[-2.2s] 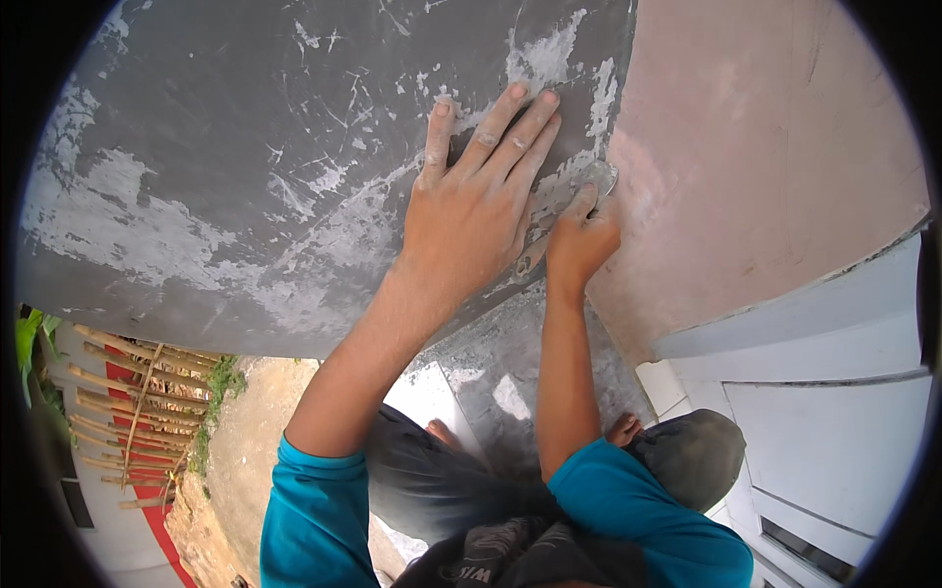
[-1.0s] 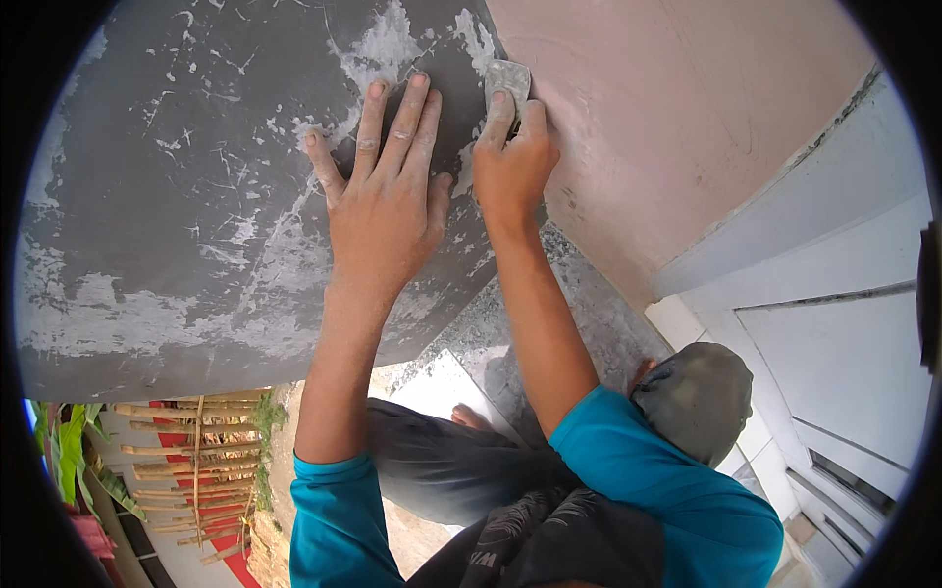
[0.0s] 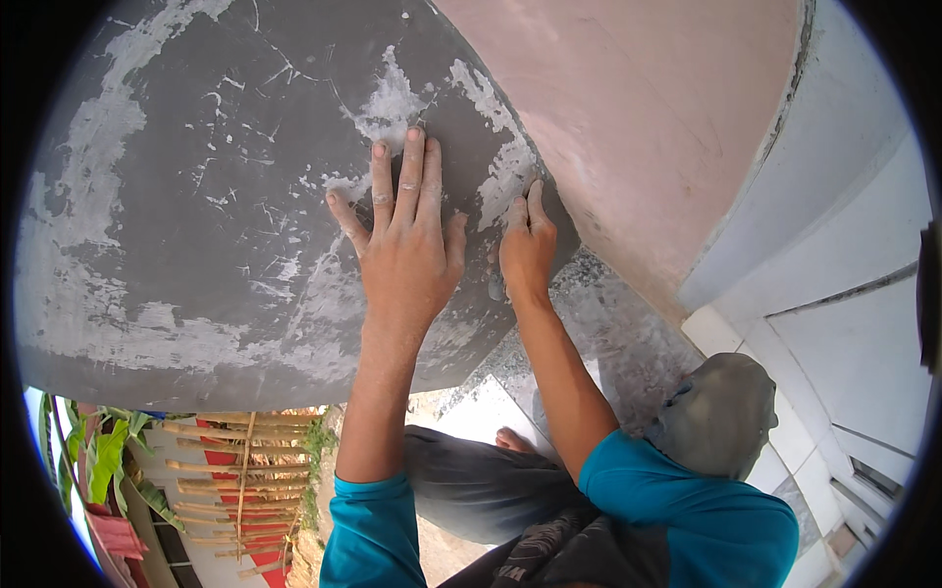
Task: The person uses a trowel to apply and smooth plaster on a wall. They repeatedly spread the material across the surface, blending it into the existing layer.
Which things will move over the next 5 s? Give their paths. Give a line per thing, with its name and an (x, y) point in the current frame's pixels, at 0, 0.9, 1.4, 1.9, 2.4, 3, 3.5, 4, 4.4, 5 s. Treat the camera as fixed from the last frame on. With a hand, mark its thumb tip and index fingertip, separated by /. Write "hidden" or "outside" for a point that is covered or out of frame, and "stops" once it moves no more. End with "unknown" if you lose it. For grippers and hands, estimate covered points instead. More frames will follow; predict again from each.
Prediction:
small metal trowel (putty knife) with grey-blue handle: (514, 235) (446, 172) (436, 163) (443, 159) (447, 163) (437, 138) (430, 144) (418, 178) (411, 189) (429, 145)
left hand: (451, 218)/(428, 147) (377, 188)/(344, 126) (381, 192)/(343, 130) (387, 193)/(351, 131) (393, 192)/(353, 129) (438, 192)/(401, 89) (432, 195)/(415, 130) (381, 161)/(336, 98) (379, 163)/(341, 99) (393, 156)/(352, 92)
right hand: (510, 210)/(524, 194) (437, 129)/(466, 104) (425, 115)/(457, 90) (442, 109)/(477, 85) (442, 107)/(469, 86) (438, 79)/(435, 85) (449, 142)/(430, 88) (405, 146)/(404, 124) (398, 150)/(403, 120) (390, 140)/(408, 109)

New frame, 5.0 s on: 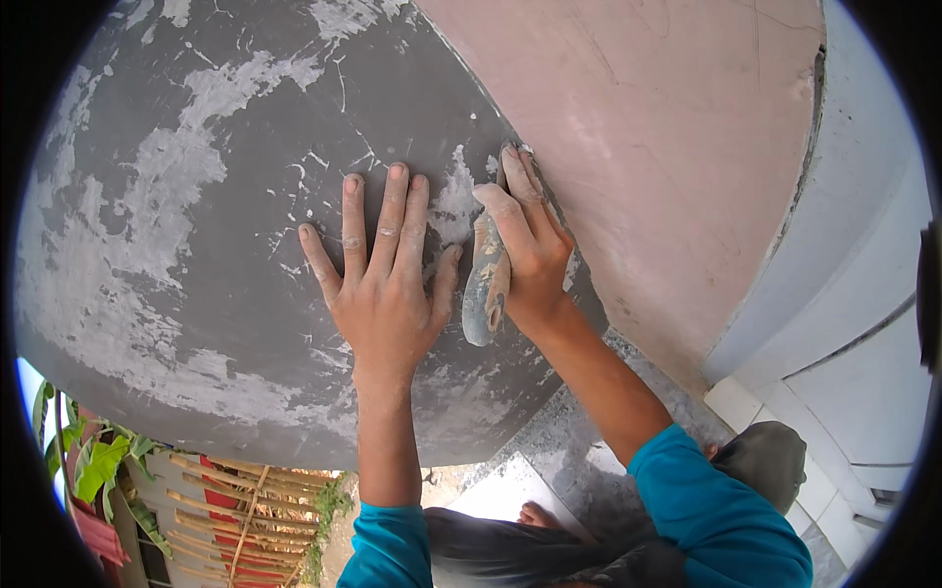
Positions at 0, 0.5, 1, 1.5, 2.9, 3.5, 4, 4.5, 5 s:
small metal trowel (putty knife) with grey-blue handle: (489, 240) (492, 242) (480, 248) (477, 239) (476, 271) (484, 279) (480, 274) (483, 263) (483, 261)
left hand: (451, 245)/(419, 181) (454, 243)/(420, 178) (450, 237)/(419, 179) (454, 237)/(421, 178) (454, 240)/(423, 179) (435, 244)/(420, 184) (410, 235)/(411, 178) stops
right hand: (455, 233)/(470, 204) (464, 224)/(475, 198) (461, 215)/(470, 190) (458, 205)/(468, 177) (453, 237)/(471, 195) (459, 251)/(468, 224) (458, 245)/(460, 228) (456, 238)/(463, 221) (447, 238)/(455, 218)

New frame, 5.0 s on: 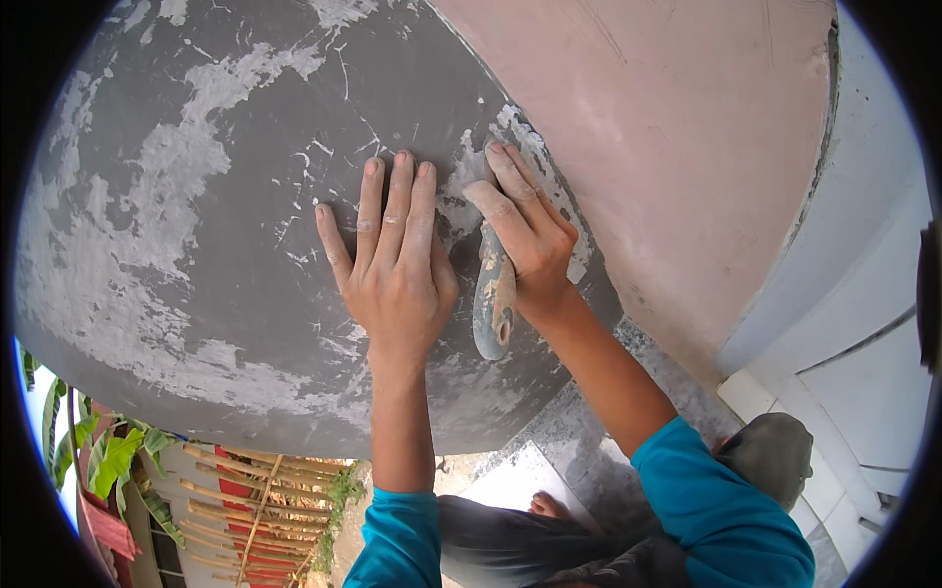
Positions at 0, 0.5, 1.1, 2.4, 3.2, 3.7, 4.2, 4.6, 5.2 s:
small metal trowel (putty knife) with grey-blue handle: (493, 247) (481, 260) (475, 261) (485, 250) (491, 282) (496, 286) (516, 250) (502, 285) (509, 259)
right hand: (457, 224)/(464, 204) (452, 224)/(458, 202) (452, 218)/(454, 194) (458, 210)/(465, 184) (470, 242)/(478, 220) (478, 238)/(485, 218) (478, 237)/(484, 210) (487, 239)/(489, 220) (479, 227)/(483, 208)

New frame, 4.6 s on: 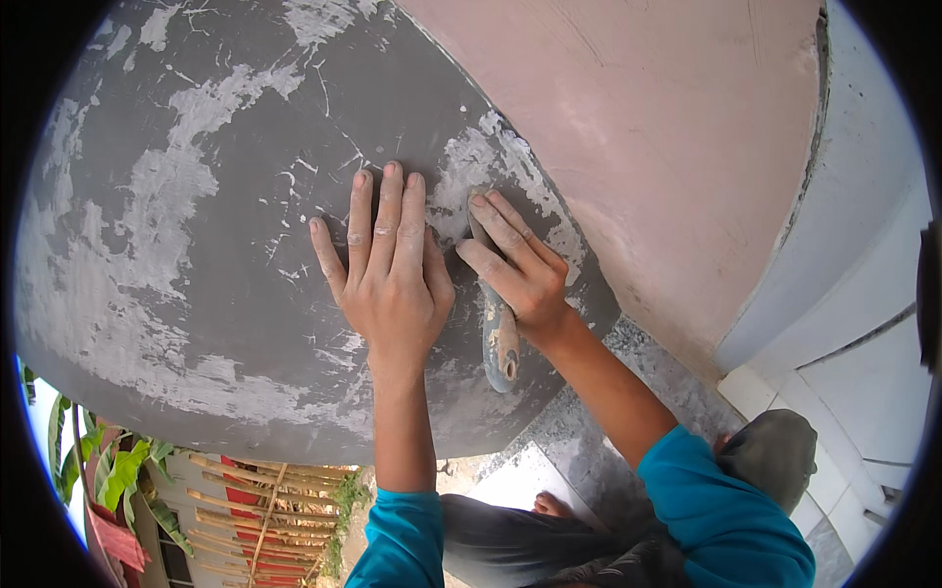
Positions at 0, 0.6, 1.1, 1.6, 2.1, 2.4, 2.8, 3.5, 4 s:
small metal trowel (putty knife) with grey-blue handle: (493, 291) (499, 266) (492, 274) (488, 275) (463, 326) (453, 304) (459, 305) (452, 270) (457, 294)
left hand: (417, 227)/(413, 176) (416, 229)/(416, 177) (416, 229)/(415, 176) (415, 229)/(418, 178) (392, 267)/(385, 218) (391, 289)/(363, 244) (491, 356)/(428, 297) (479, 332)/(421, 271) (483, 351)/(429, 297)
right hand: (477, 247)/(478, 227) (468, 235)/(472, 215) (473, 232)/(469, 218) (462, 244)/(467, 222) (440, 284)/(423, 269) (435, 265)/(421, 244) (428, 259)/(410, 234) (432, 240)/(414, 205) (477, 247)/(469, 204)

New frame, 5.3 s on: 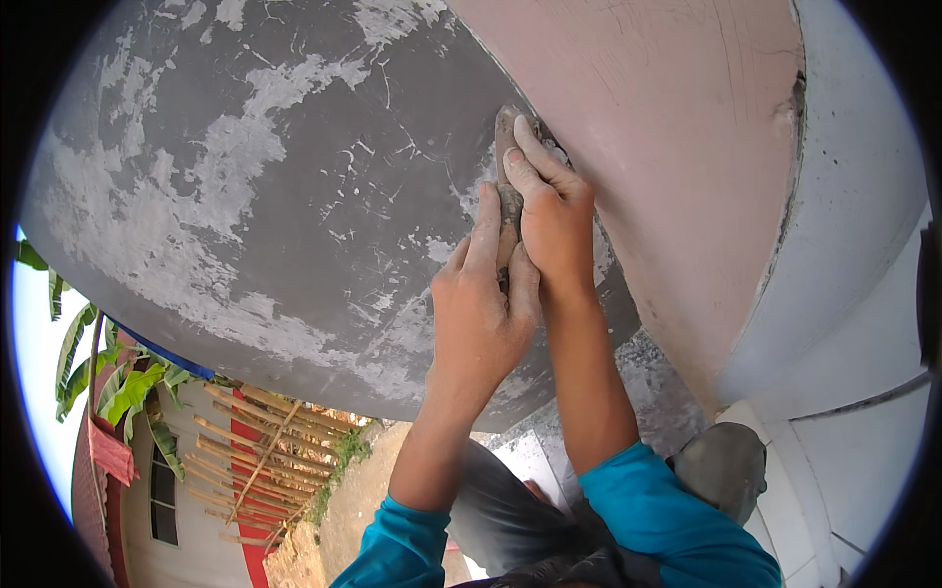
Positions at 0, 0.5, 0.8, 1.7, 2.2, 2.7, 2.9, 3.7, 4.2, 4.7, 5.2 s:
small metal trowel (putty knife) with grey-blue handle: (508, 198) (491, 220) (495, 221) (509, 206) (505, 200) (493, 217) (503, 210) (504, 223) (505, 208) (505, 180) (523, 209)
left hand: (510, 270)/(479, 206) (505, 267)/(474, 199) (503, 264)/(475, 199) (498, 271)/(482, 204) (502, 261)/(477, 200) (499, 261)/(475, 197) (505, 258)/(478, 197) (512, 263)/(482, 201) (503, 263)/(479, 202) (478, 252)/(486, 182) (503, 273)/(499, 202)
right hand: (510, 165)/(511, 135) (506, 167)/(504, 136) (507, 165)/(506, 136) (527, 175)/(527, 142) (517, 167)/(515, 135) (511, 167)/(507, 137) (518, 164)/(514, 132) (515, 175)/(511, 145) (520, 165)/(512, 134) (518, 163)/(514, 135) (526, 172)/(550, 147)

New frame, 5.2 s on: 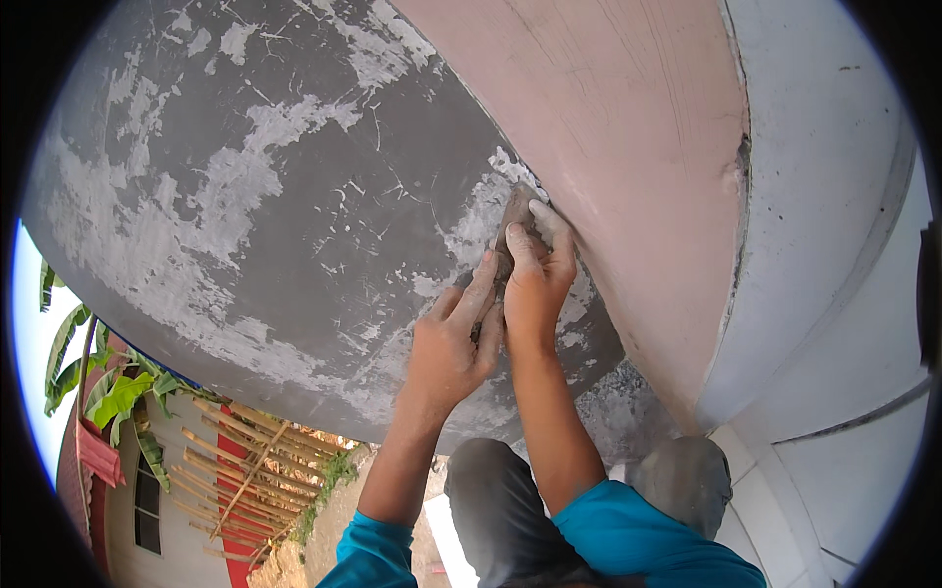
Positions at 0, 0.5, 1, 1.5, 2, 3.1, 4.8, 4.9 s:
small metal trowel (putty knife) with grey-blue handle: (505, 247) (513, 252) (528, 269) (537, 257) (542, 240) (535, 301) (459, 223) (454, 232)
left hand: (485, 308)/(482, 241) (497, 310)/(487, 246) (512, 322)/(506, 269) (522, 319)/(510, 260) (556, 313)/(522, 254) (551, 331)/(521, 280) (434, 239)/(441, 216) (430, 241)/(437, 221)
right hand: (509, 211)/(533, 186) (519, 226)/(526, 212) (545, 250)/(539, 246) (523, 251)/(525, 249) (527, 247)/(538, 243) (526, 278)/(543, 257) (483, 222)/(477, 173) (484, 222)/(476, 174)

